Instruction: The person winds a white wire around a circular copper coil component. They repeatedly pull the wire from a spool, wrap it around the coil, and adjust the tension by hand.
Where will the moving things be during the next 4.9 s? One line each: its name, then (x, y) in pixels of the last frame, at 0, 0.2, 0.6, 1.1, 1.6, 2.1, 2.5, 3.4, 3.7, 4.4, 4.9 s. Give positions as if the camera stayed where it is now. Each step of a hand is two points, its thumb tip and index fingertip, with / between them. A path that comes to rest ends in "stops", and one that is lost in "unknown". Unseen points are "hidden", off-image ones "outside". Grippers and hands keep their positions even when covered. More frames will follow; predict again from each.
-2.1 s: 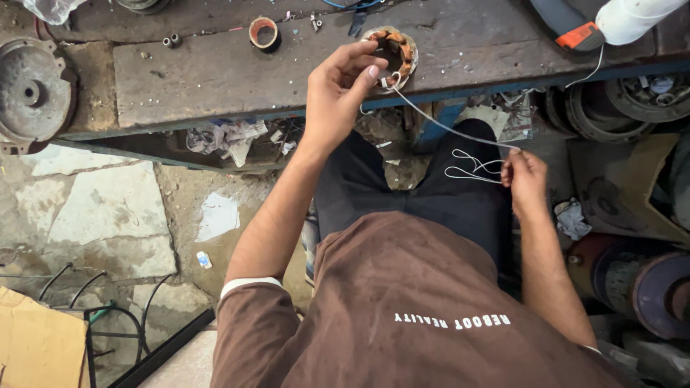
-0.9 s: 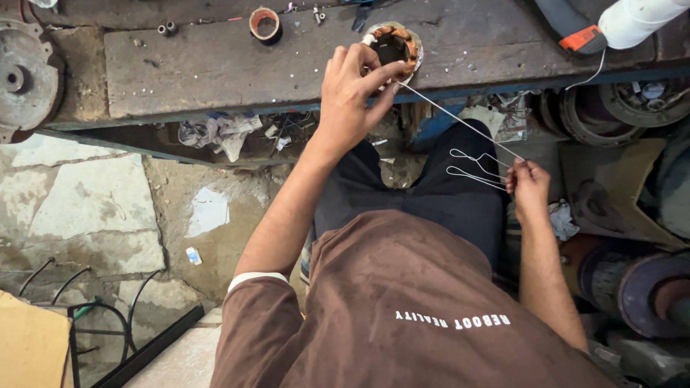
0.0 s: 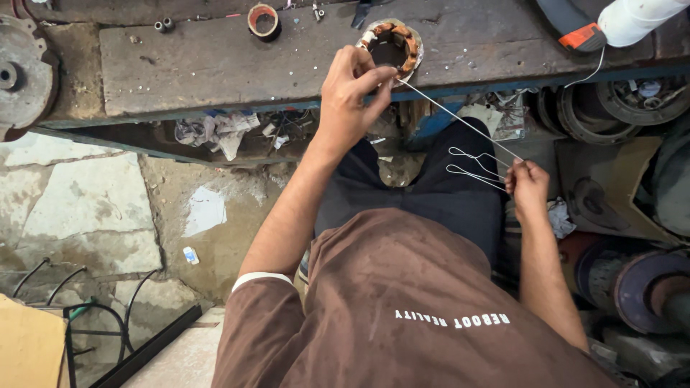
white binding wire with copper needle tip: (474, 129) (473, 134) (447, 136) (414, 157) (415, 137) (407, 139) (407, 129) (410, 133) (423, 128) (411, 181) (426, 177)
left hand: (391, 84)/(394, 70) (388, 82)/(390, 65) (387, 81)/(386, 70) (386, 86)/(388, 71) (383, 81)/(382, 68) (389, 80)/(384, 71) (384, 69)/(376, 61) (379, 70)/(367, 50) (378, 79)/(360, 58) (394, 150)/(400, 158) (395, 73)/(370, 83)
right hand: (516, 160)/(510, 172) (511, 165)/(511, 172) (454, 151)/(462, 138) (403, 169)/(402, 173) (439, 153)/(432, 176) (439, 129)/(437, 160) (437, 128)/(433, 157) (442, 128)/(436, 159) (448, 140)/(437, 162) (419, 203)/(423, 207) (444, 188)/(458, 208)

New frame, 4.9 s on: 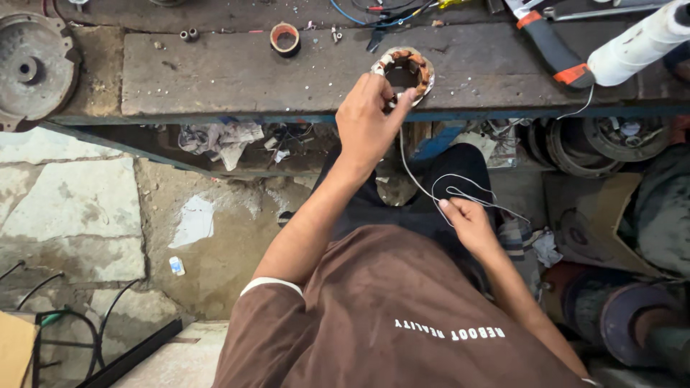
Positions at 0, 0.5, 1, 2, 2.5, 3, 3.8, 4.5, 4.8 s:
white binding wire with copper needle tip: (426, 191) (451, 170) (437, 184) (418, 202) (420, 155) (426, 176) (401, 156) (418, 169) (381, 173)
left hand: (408, 90)/(384, 98) (393, 95)/(386, 86) (403, 107)/(401, 81) (403, 118)/(399, 101) (414, 168)/(419, 164) (427, 185)/(430, 172) (305, 136)/(304, 156) (406, 144)/(409, 153) (302, 126)/(308, 135)
right hand: (443, 203)/(455, 222) (502, 188)/(495, 196) (477, 191)/(486, 213) (447, 196)/(451, 218) (427, 177)/(421, 194) (439, 185)/(433, 185) (514, 165)/(513, 169) (449, 177)/(445, 166) (483, 197)/(477, 200)

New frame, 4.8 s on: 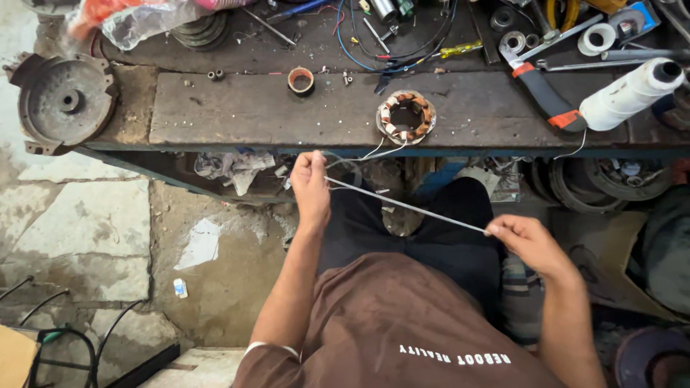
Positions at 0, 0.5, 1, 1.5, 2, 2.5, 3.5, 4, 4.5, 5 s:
white binding wire with copper needle tip: (394, 202) (426, 223) (393, 210) (409, 212) (360, 190) (407, 199) (395, 243) (370, 193) (374, 192) (377, 184)
left hand: (325, 155)/(329, 163) (433, 220)/(421, 229) (385, 209)/(374, 190) (413, 220)/(413, 231) (406, 220)/(403, 200) (402, 216)/(414, 219) (414, 238)/(407, 210) (400, 229)/(398, 212) (392, 223)/(391, 215) (366, 200)/(370, 198)
right hand: (489, 229)/(484, 232) (457, 223)/(452, 216) (484, 231)/(479, 228) (449, 237)/(444, 232) (461, 220)/(454, 223) (490, 206)/(484, 201) (449, 170)/(446, 167) (423, 117)/(423, 114) (415, 124)/(411, 121) (410, 122)/(406, 120)

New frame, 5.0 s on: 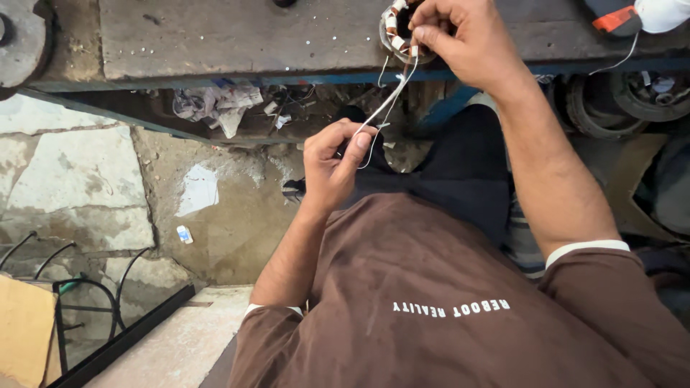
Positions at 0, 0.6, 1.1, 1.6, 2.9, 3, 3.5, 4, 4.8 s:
white binding wire with copper needle tip: (379, 113) (374, 88) (377, 82) (388, 120) (420, 114) (430, 115) (436, 107) (428, 136) (390, 124)
left hand: (367, 133)/(371, 131) (368, 93)/(371, 92) (368, 80)/(374, 82) (367, 55)/(371, 60) (386, 96)/(394, 100) (396, 100)/(404, 113) (419, 123)/(426, 129) (406, 84)/(402, 87) outside/(315, 7)
right hand: (419, 30)/(414, 27) (413, 30)/(412, 25) (415, 30)/(415, 27) (435, 52)/(430, 41) (458, 68)/(454, 70) (458, 67)/(453, 69) (509, 25)/(500, 29) (450, 46)/(448, 37) outside/(432, 2)

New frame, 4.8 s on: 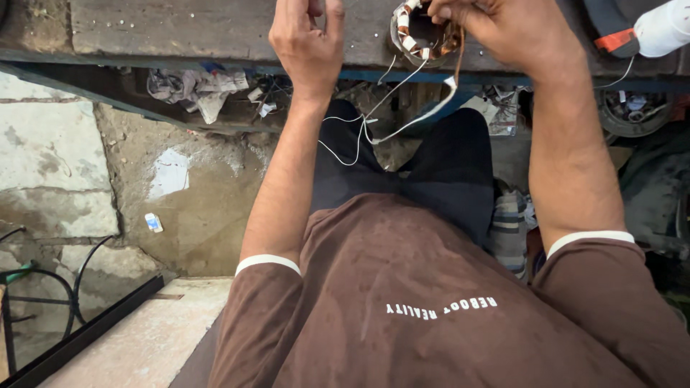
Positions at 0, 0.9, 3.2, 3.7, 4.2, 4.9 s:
white binding wire with copper needle tip: (388, 134) (378, 116) hidden (450, 73) (493, 121) (512, 122)
right hand: (448, 11)/(441, 14) (420, 24)/(418, 15) unknown

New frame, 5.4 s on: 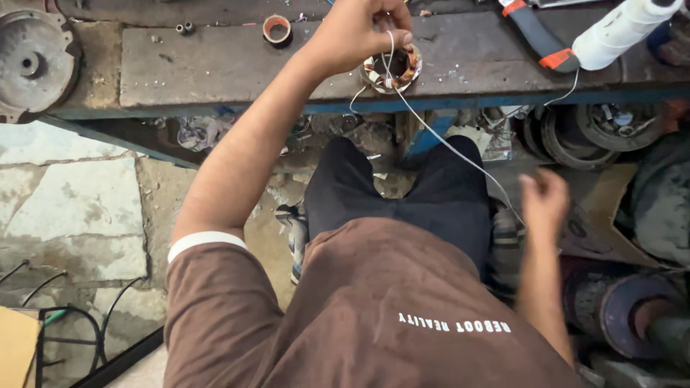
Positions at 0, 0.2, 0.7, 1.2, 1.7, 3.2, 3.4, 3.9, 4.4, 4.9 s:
white binding wire with copper needle tip: (447, 145) (425, 131) (431, 143) (439, 148) (441, 155) (427, 162) (432, 161) (424, 165) stops
circular copper coil stator: (391, 65) (391, 65) (391, 65) (391, 71) (385, 76) (379, 78) (377, 80) (373, 81) (376, 83) (380, 82)
left hand: (405, 40)/(402, 32) (412, 36)/(408, 27) (389, 68)/(395, 58) (374, 82)/(389, 73) (388, 101)/(391, 90) (380, 112)/(382, 92) (380, 114)/(379, 97) (379, 116)/(385, 98) (381, 115)/(379, 100) (383, 114)/(384, 97)
right hand: (524, 175)/(542, 169) (423, 158)/(432, 137) (461, 184)/(461, 204) (473, 185)/(470, 203) (474, 186)/(471, 203) (501, 191)/(498, 215) (505, 185)/(502, 205) (487, 188)/(486, 209) (481, 190)/(480, 211) (479, 191)/(479, 212)

